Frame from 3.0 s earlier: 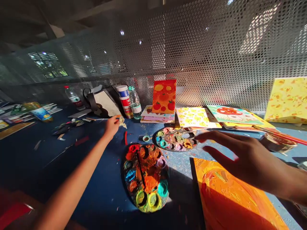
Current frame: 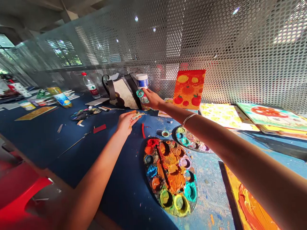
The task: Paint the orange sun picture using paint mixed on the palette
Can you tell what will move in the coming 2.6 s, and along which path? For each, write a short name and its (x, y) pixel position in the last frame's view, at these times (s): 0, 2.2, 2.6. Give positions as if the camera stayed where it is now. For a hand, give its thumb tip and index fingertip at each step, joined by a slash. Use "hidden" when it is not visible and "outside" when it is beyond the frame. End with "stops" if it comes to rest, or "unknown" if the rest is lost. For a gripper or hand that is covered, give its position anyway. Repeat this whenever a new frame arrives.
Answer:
clear water bottle with green label: (142, 96) (155, 94) (155, 94)
crumpled paint-stained tissue: (138, 116) (140, 116) (143, 121)
left hand: (137, 114)/(136, 112) (143, 116)/(141, 113) (141, 123)/(145, 121)
right hand: (145, 104)/(140, 91) (160, 118)/(161, 114) (207, 138)/(200, 137)

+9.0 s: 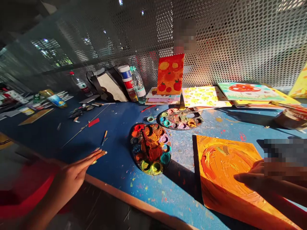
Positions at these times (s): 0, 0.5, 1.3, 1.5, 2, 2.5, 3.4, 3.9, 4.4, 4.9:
crumpled paint-stained tissue: (94, 162) (111, 173) (200, 180) (202, 186) (204, 188) (200, 185) (158, 130) (149, 126) (145, 126) (146, 123)
oval palette with mixed orange paint: (151, 148) (151, 148) (146, 137) (139, 134) (128, 134) (127, 135) (127, 135) (124, 136) (124, 137) (125, 134)
left hand: (92, 167)/(107, 155) (104, 179)/(113, 167) (165, 157)/(172, 145) (152, 153)/(158, 143) (131, 148)/(134, 133) (131, 148)/(115, 129) (131, 146)/(117, 127) (125, 152)/(108, 130) (122, 154)/(106, 132) (127, 149)/(110, 129)

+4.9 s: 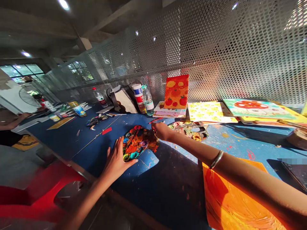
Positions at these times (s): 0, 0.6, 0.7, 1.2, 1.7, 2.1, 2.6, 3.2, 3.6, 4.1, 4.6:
long red paintbrush: outside outside outside outside outside (248, 128) (166, 114) (149, 129) (146, 132) (145, 134) (153, 122)
left hand: (135, 157)/(122, 137) (166, 143)/(174, 133) (169, 143)/(178, 133) (170, 143)/(178, 134) (163, 144)/(170, 135) (134, 132)/(137, 127) (128, 127)/(131, 123) (124, 130)/(127, 125) (123, 130)/(126, 124) (123, 130)/(125, 124) (121, 131)/(123, 125)
right hand: (157, 132)/(152, 132) outside/(290, 114) outside outside outside (227, 108)/(217, 100) (154, 127)/(156, 128) (141, 138)/(142, 138) (139, 141)/(141, 141) (139, 142)/(141, 141) (145, 125)/(149, 125)

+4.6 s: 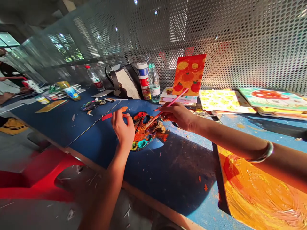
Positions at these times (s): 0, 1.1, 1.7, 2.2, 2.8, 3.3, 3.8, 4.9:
crumpled paint-stained tissue: (159, 128) (159, 128) (159, 128) (158, 122) (157, 117) (158, 113) stops
oval palette with mixed orange paint: (142, 131) (142, 131) (144, 129) (143, 129) (140, 131) (140, 131) (140, 129) (141, 124)
long red paintbrush: (169, 105) (183, 109) (167, 119) (159, 115) (164, 115) (166, 115) (164, 117) (163, 118)
left hand: (127, 116)/(128, 109) (142, 120)/(144, 112) (148, 145)/(136, 123) (144, 140)/(129, 121) (131, 124)/(125, 117) (132, 122)/(123, 115) (142, 135)/(129, 115) (147, 135)/(149, 123)
right hand: (157, 110)/(162, 111) (164, 111)/(163, 112) (170, 121)/(168, 126) (156, 120)/(162, 121) (151, 107)/(153, 109) (156, 112)/(156, 112) (156, 111)/(155, 110) (151, 108)/(150, 112)

